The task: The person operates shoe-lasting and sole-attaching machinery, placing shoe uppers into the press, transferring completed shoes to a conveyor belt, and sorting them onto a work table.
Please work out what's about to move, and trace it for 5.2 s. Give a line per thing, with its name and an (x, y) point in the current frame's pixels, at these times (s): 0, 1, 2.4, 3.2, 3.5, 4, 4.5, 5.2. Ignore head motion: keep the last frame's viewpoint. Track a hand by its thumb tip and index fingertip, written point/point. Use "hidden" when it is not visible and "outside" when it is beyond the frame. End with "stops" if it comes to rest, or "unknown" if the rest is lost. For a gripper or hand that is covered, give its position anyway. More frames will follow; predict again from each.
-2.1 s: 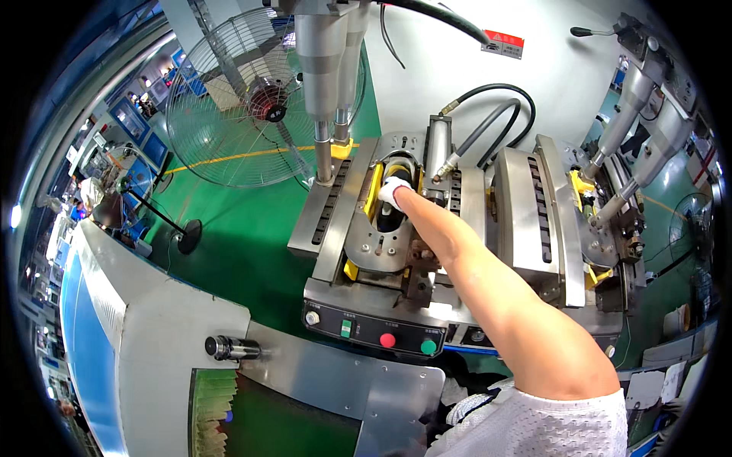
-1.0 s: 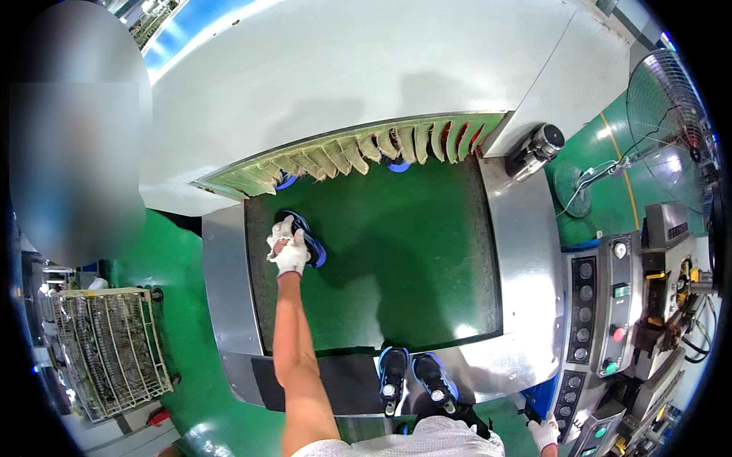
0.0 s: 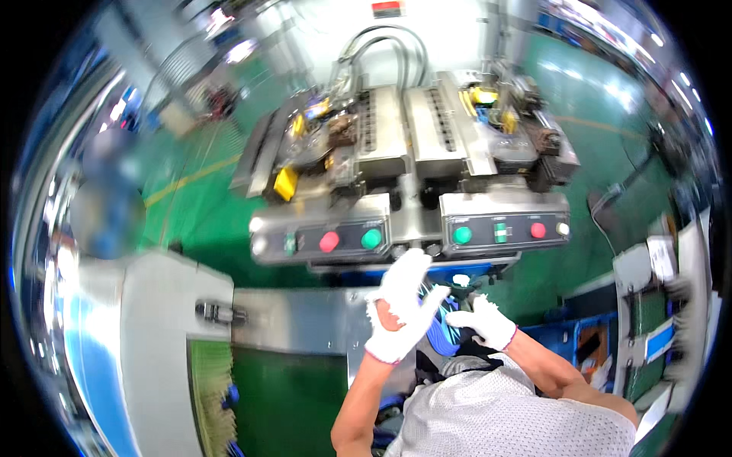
black and blue sneaker: (440, 320) (591, 221) hidden hidden hidden hidden hidden hidden
black and blue sneaker: hidden (480, 144) (373, 393) (364, 404) stops
black and blue sneaker: (224, 390) (224, 390) (224, 390) (224, 390) (227, 383) (290, 386) (355, 323) (452, 165)
left hand: (440, 288)/(426, 263) (483, 143)/(466, 132) (379, 388)/(366, 403) (294, 399)/(279, 401) (230, 372)/(214, 376) (304, 382)/(290, 383) (345, 321)/(331, 306) (393, 276)/(382, 264)
right hand: (446, 319)/(450, 303) (577, 271)/(572, 259) (463, 147)/(470, 123) (499, 295)/(491, 261) (495, 308)/(499, 278) (451, 340)/(448, 317) (386, 308)/(368, 311) (487, 187)/(437, 188)

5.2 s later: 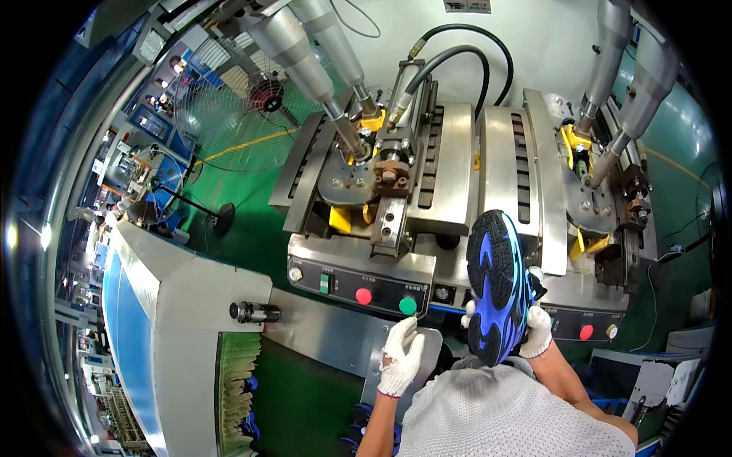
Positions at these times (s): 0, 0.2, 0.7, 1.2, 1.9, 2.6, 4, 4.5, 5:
black and blue sneaker: hidden hidden hidden hidden (376, 153) (384, 154) (388, 400) (379, 416) (379, 416)
black and blue sneaker: (499, 287) (488, 299) (478, 314) (483, 306) (479, 279) (490, 264) (397, 148) hidden hidden
left hand: (420, 337)/(412, 320) (408, 349)/(400, 334) (416, 354)/(408, 341) (410, 347)/(406, 335) (362, 199)/(363, 183) (383, 169)/(373, 146) (403, 398)/(384, 401) (390, 437)/(369, 437) outside
right hand: (530, 315)/(479, 287) (521, 324)/(474, 293) (511, 334)/(468, 308) (512, 330)/(474, 302) (498, 311)/(475, 280) (511, 293)/(499, 271) (381, 137)/(386, 135) (429, 291)/(413, 258) (382, 392)/(363, 372)

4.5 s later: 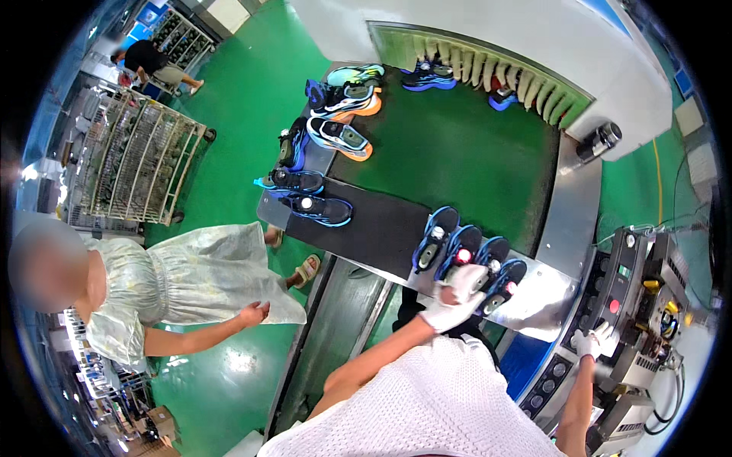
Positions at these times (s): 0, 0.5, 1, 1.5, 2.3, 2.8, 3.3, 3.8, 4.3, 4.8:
black and blue sneaker with white dial: (319, 209) (320, 211) (319, 218) (315, 221) (315, 221) (315, 221) (315, 221) (321, 219) (378, 248) (413, 258)
black sneaker with light blue trim: (292, 182) (292, 182) (292, 182) (296, 188) (306, 182) stops
left hand: (475, 294)/(477, 269) (314, 217)/(305, 194) (311, 229)/(297, 217) (282, 197)/(272, 172) (303, 196)/(301, 174) (305, 178)/(313, 178) (297, 202)/(299, 188) (310, 232)/(322, 224) (371, 239)/(368, 219) (394, 229)/(403, 235)
right hand: (579, 329)/(606, 320) (522, 283)/(546, 265) (485, 248)/(500, 227) (432, 255)/(445, 233) (402, 255)/(414, 231) (409, 261)/(421, 240) (415, 269)/(425, 248) (388, 265)/(398, 244) (372, 279)/(384, 227) (417, 269)/(421, 237)

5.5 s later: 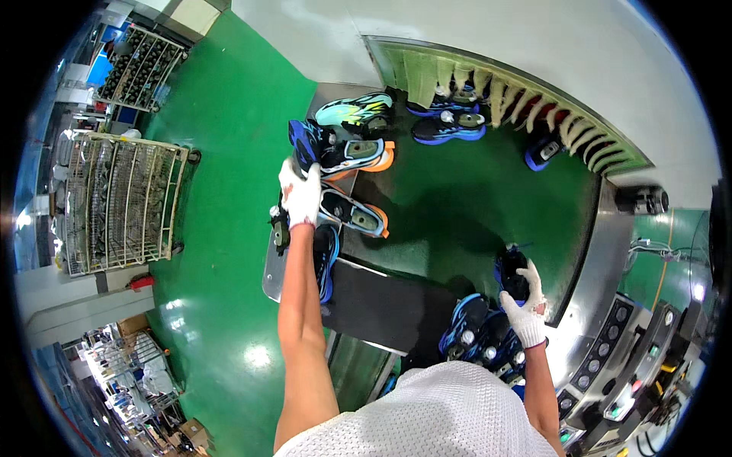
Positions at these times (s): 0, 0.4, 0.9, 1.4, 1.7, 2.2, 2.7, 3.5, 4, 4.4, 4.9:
black and blue sneaker with white dial: (514, 276) (515, 275) (410, 290) (400, 294) stops
black sneaker with blue sole: (308, 144) (307, 137) (302, 246) (428, 402) (429, 397) (423, 381) (395, 375) (518, 408) (553, 345) stops
olive green shoe last insert: hidden hidden hidden hidden hidden hidden hidden hidden (416, 416) (377, 401) (344, 386)
left hand: (313, 171)/(289, 164) (307, 146)/(284, 149) (285, 280)/(275, 264) (386, 374)/(410, 367) (398, 371)/(415, 367) (399, 359)/(411, 356) (369, 363)/(374, 351) (516, 407)/(527, 392) (415, 385)/(407, 366) (378, 386)/(368, 373) (342, 388)/(334, 378)
right hand: (505, 299)/(519, 272) (516, 296)/(527, 272) (422, 337)/(424, 310) (468, 444)/(443, 385) (449, 451)/(447, 395) (430, 436)/(439, 391) (402, 406)/(406, 369) (503, 424)/(526, 395) (535, 359)/(552, 357) (544, 373)/(568, 364) (428, 338)/(424, 316)

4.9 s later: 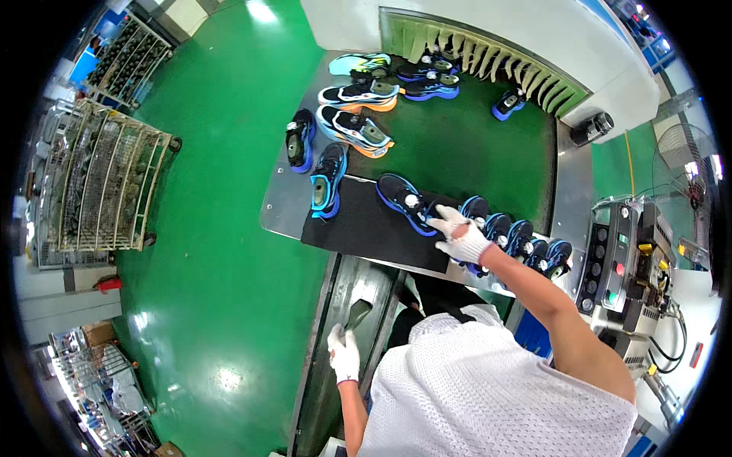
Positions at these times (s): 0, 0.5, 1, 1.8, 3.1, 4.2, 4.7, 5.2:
black and blue sneaker with white dial: (407, 205) (413, 211) (430, 275) (408, 283) (390, 218) stops
black, white and orange sneaker: (355, 130) (355, 130) (355, 130) (355, 130) (353, 129) (356, 320) outside outside
black, white and orange sneaker: (358, 95) (358, 95) (358, 95) (358, 95) (350, 98) (400, 269) outside outside
olive green shoe last insert: (358, 313) hidden hidden (346, 380) stops
left hand: (348, 333)/(338, 326) (365, 267)/(354, 253) (415, 253)/(409, 243) (380, 270)/(384, 264) (376, 138)/(345, 126) (391, 338)/(368, 340) outside outside
right hand: (440, 245)/(433, 222) (432, 220)/(438, 204) (443, 287)/(432, 259) (415, 291)/(409, 265) (364, 106)/(366, 88) (429, 271)/(437, 256) outside/(372, 450) outside

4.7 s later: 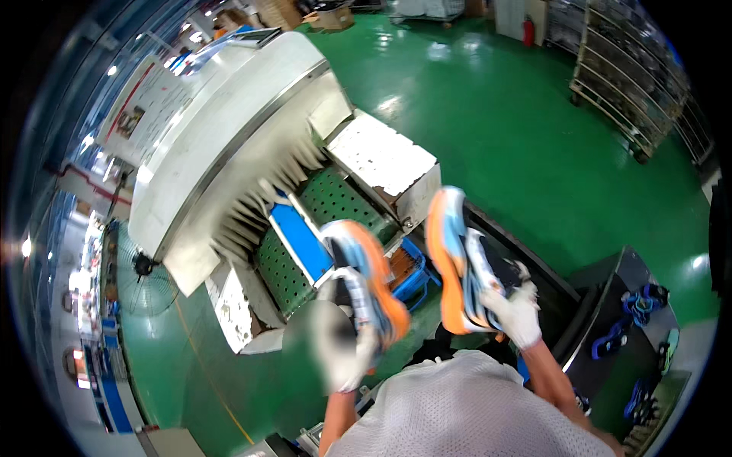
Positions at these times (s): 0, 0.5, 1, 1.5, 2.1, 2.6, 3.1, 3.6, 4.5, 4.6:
black and blue sneaker with white dial: (612, 333) (612, 333) (612, 333) (612, 333) (608, 326) (612, 315) (618, 306) (614, 301) stops
black, white and orange sneaker: (364, 286) (279, 254) hidden hidden hidden hidden hidden hidden hidden hidden
black, white and orange sneaker: (467, 263) (343, 186) (342, 192) hidden hidden hidden hidden hidden hidden hidden
left hand: (369, 316)/(350, 306) (257, 246)/(238, 241) (381, 259)/(372, 239) (527, 387)/(540, 384) (583, 333)/(596, 328) (600, 297)/(601, 300) (602, 295)/(611, 297) (595, 367)/(604, 367) (671, 311)/(673, 310) (672, 310)/(673, 310)
right hand: (481, 291)/(503, 263) (322, 193)/(325, 180) (468, 301)/(481, 285) (525, 408)/(526, 408) (481, 454)/outside (521, 442)/(517, 449) (506, 450)/(502, 456) outside (427, 425)/(417, 424) (428, 425)/(418, 425)

